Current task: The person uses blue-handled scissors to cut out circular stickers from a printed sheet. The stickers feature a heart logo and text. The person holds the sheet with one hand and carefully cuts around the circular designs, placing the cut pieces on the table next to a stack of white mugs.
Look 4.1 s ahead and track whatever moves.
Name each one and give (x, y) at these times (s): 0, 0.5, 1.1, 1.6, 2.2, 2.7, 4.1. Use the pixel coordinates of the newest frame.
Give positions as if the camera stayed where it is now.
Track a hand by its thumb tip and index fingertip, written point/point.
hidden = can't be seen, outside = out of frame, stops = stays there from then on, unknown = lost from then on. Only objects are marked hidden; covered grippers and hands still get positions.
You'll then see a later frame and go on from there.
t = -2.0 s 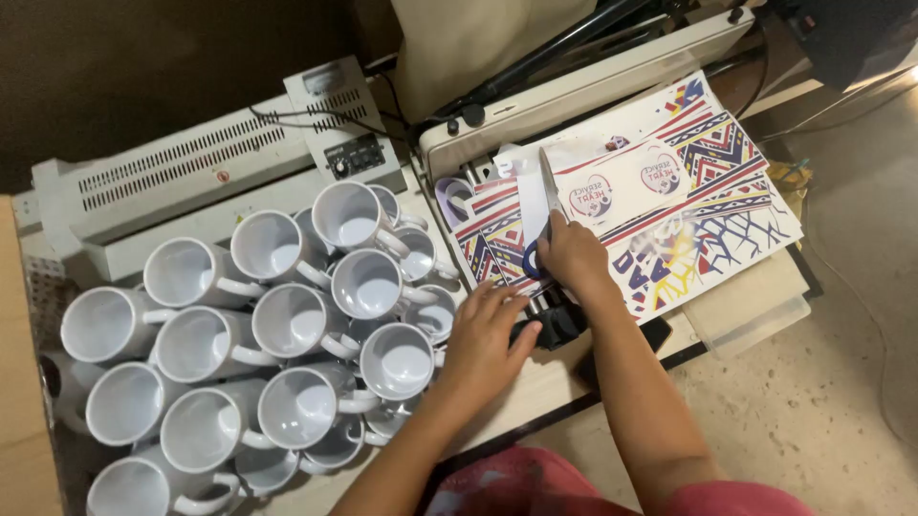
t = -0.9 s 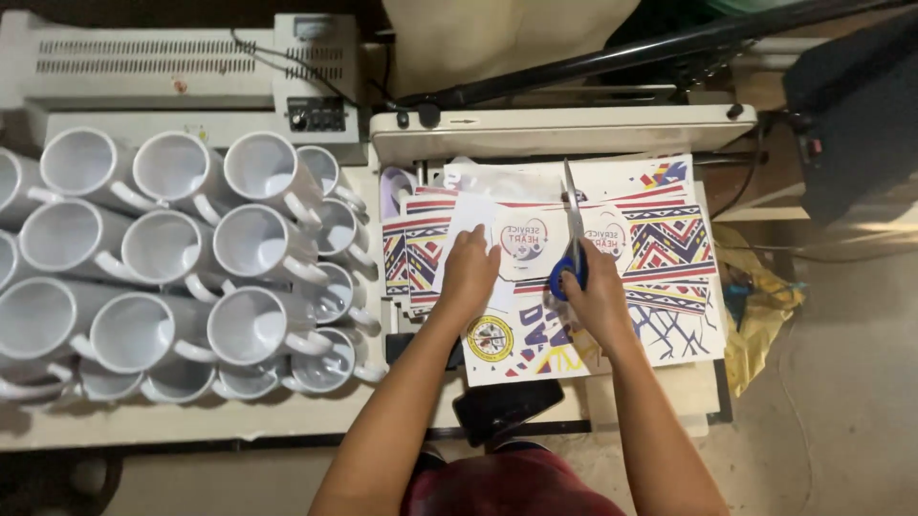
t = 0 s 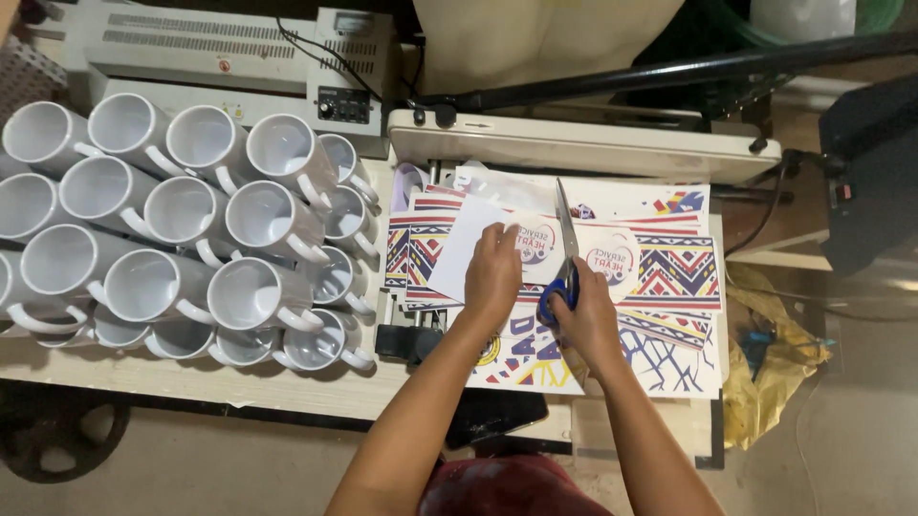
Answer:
blue-handled scissors: (568, 262) (571, 265) (574, 268) (584, 277) (499, 297) (502, 287) (510, 295)
heart-logo sticker sheet: (571, 252) (575, 254) (574, 253) (549, 233) (514, 153) (531, 168) (527, 187)
left hand: (517, 251)/(513, 219) (528, 254)/(519, 218) (525, 249)/(527, 227) (493, 237)/(494, 238) (438, 211)/(443, 209) (453, 228)/(459, 223) (443, 224)/(453, 219)
right hand: (553, 297)/(578, 258) (557, 298)/(585, 258) (560, 300)/(591, 261) (567, 309)/(603, 266) (486, 355)/(488, 284) (488, 337)/(492, 270) (488, 335)/(500, 287)

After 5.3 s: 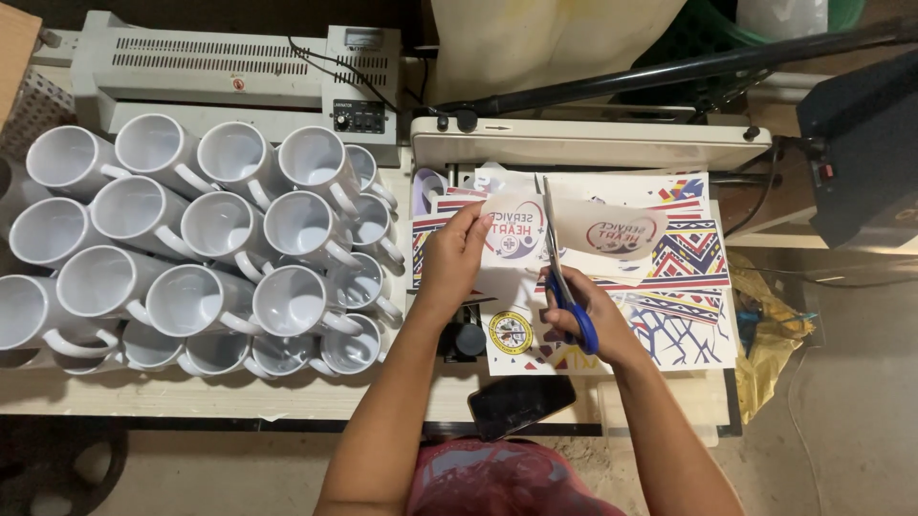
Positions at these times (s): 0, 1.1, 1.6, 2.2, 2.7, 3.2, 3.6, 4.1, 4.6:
heart-logo sticker sheet: (559, 229) (543, 237) (527, 234) (517, 231) (516, 235) (519, 237) (522, 241) (517, 244) (516, 249)
left hand: (489, 220)/(491, 206) (492, 213)/(495, 198) (505, 231)/(514, 234) (492, 219)/(497, 233) (493, 215)/(500, 226) (502, 223)/(507, 237) (509, 226)/(509, 245) (507, 228)/(498, 249) (505, 218)/(506, 221)
right hand: (545, 316)/(543, 276) (559, 325)/(553, 278) (565, 319)/(556, 271) (566, 322)/(564, 271) (570, 327)/(559, 277) (566, 319)/(540, 279) (559, 310)/(534, 274) (561, 306)/(544, 269) (572, 312)/(550, 268)

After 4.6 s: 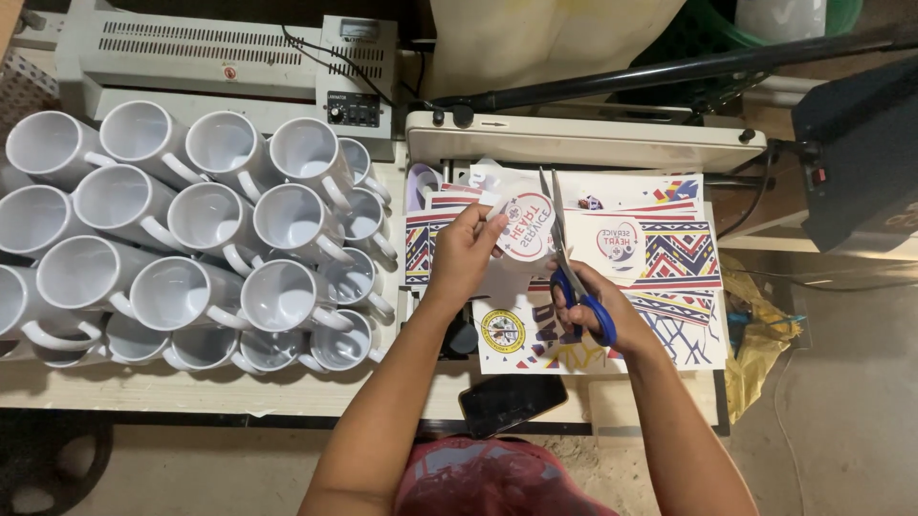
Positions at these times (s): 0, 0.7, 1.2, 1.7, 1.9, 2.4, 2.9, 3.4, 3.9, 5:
blue-handled scissors: (565, 267) (562, 270) (564, 270) (562, 261) (560, 258) (549, 243) (543, 242) (541, 240) (534, 238) (527, 245)
heart-logo sticker sheet: (516, 249) (506, 249) (507, 253) (511, 241) (515, 234) (519, 228) stops
round heart-logo cutout: hidden hidden hidden hidden hidden (500, 194) (490, 188) (495, 194) (490, 199) (476, 192)
left hand: (505, 218)/(505, 221) (482, 201)/(485, 200) (493, 206)/(493, 204) (502, 211)/(494, 199) (503, 206)/(504, 203) (497, 197)/(498, 188) (486, 192)/(487, 189) (491, 200)/(492, 196) (482, 199)/(485, 195) (464, 178)/(468, 178)
right hand: (571, 314)/(548, 269) (558, 321)/(547, 270) (567, 322)/(547, 275) (558, 309)/(548, 263) (554, 306)/(547, 259) (548, 286)/(538, 247) (538, 287)/(532, 245) (539, 284)/(530, 243) (540, 284)/(523, 245) (519, 294)/(522, 249)

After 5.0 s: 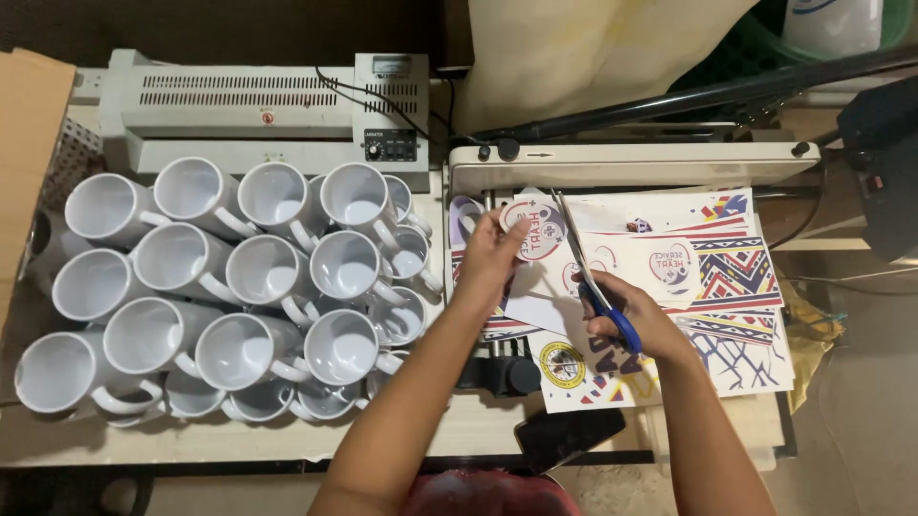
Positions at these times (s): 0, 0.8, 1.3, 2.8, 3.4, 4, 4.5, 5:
blue-handled scissors: (587, 278) (583, 277) (587, 279) (601, 239) (572, 224) (650, 240) (668, 258) (662, 247)
heart-logo sticker sheet: (588, 265) (588, 265) (588, 265) (588, 265) (588, 265) (588, 265) (595, 257) (621, 241)
round heart-logo cutout: (534, 229) (540, 227) (548, 232) (557, 288) (355, 226) (362, 228) (381, 223) (381, 223)
left hand: (521, 216)/(523, 214) (535, 238)/(533, 239) (540, 243)/(536, 240) (548, 270)/(558, 257) (332, 215)/(327, 204) (337, 216)/(323, 198) (560, 280)/(565, 231) (585, 264)/(578, 234)
right hand: (586, 332)/(578, 280) (582, 328)/(572, 285) (588, 330)/(575, 284) (578, 276)/(583, 244) (550, 251)/(558, 223) (625, 259)/(633, 237) (642, 270)/(657, 250) (634, 266)/(653, 231)

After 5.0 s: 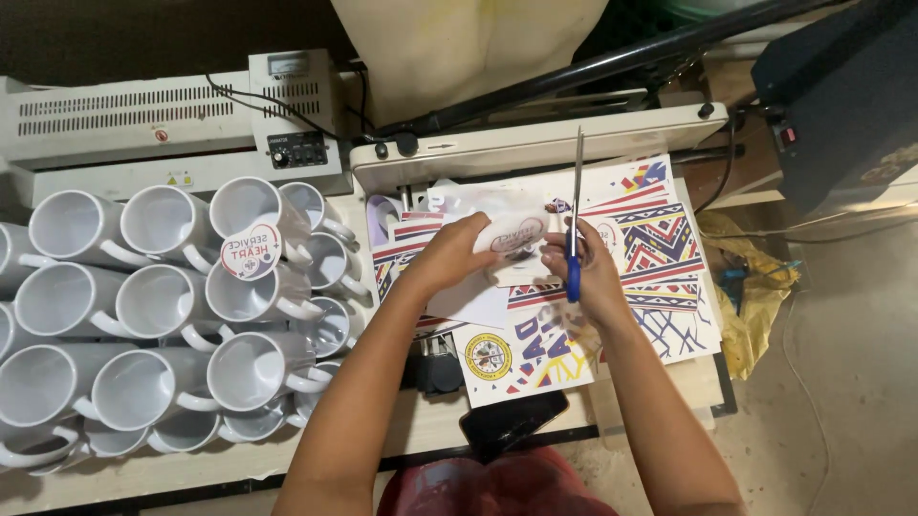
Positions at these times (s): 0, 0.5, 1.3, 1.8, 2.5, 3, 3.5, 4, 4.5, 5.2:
blue-handled scissors: (574, 234) (572, 197) (536, 276) (542, 262) (547, 258) (564, 248) (575, 240) (580, 243) (586, 244) (588, 247)
heart-logo sticker sheet: (514, 238) (535, 263) (535, 171) (544, 176) (546, 172) (554, 179) (543, 184) (537, 181) (539, 190) (537, 204)
left hand: (497, 260)/(488, 229) (529, 225)/(524, 196) (490, 203)/(496, 204) (507, 210)/(510, 218) (510, 210)/(510, 219) (518, 207)/(519, 219) (514, 208)/(520, 208) (503, 196)/(510, 199) stops
right hand: (545, 257)/(566, 218) (560, 241)/(555, 188) (533, 334)/(513, 264) (542, 318)/(518, 249) (525, 301)/(527, 255) (550, 288)/(545, 245) (565, 291)/(556, 242) (573, 298)/(564, 245) (586, 300)/(572, 248) (595, 309)/(569, 246)

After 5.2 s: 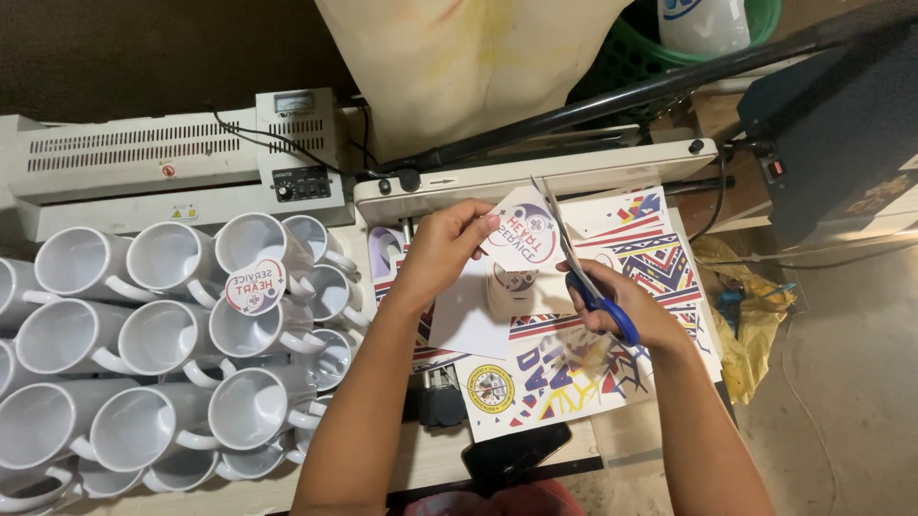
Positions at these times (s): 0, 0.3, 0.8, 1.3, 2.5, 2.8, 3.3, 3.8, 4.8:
left hand: (494, 216)/(501, 217) (489, 211)/(492, 201) (506, 228)/(510, 223) (501, 228)/(501, 227) (497, 229)/(502, 225) (487, 220)/(487, 206) (503, 244)/(511, 249) (501, 243)/(506, 249) (504, 237)/(503, 230)
right hand: (585, 328)/(558, 267) (582, 326)/(562, 267) (582, 320)/(556, 267) (580, 320)/(556, 267) (582, 327)/(551, 273) (571, 326)/(552, 274) (571, 319)/(548, 269) stops

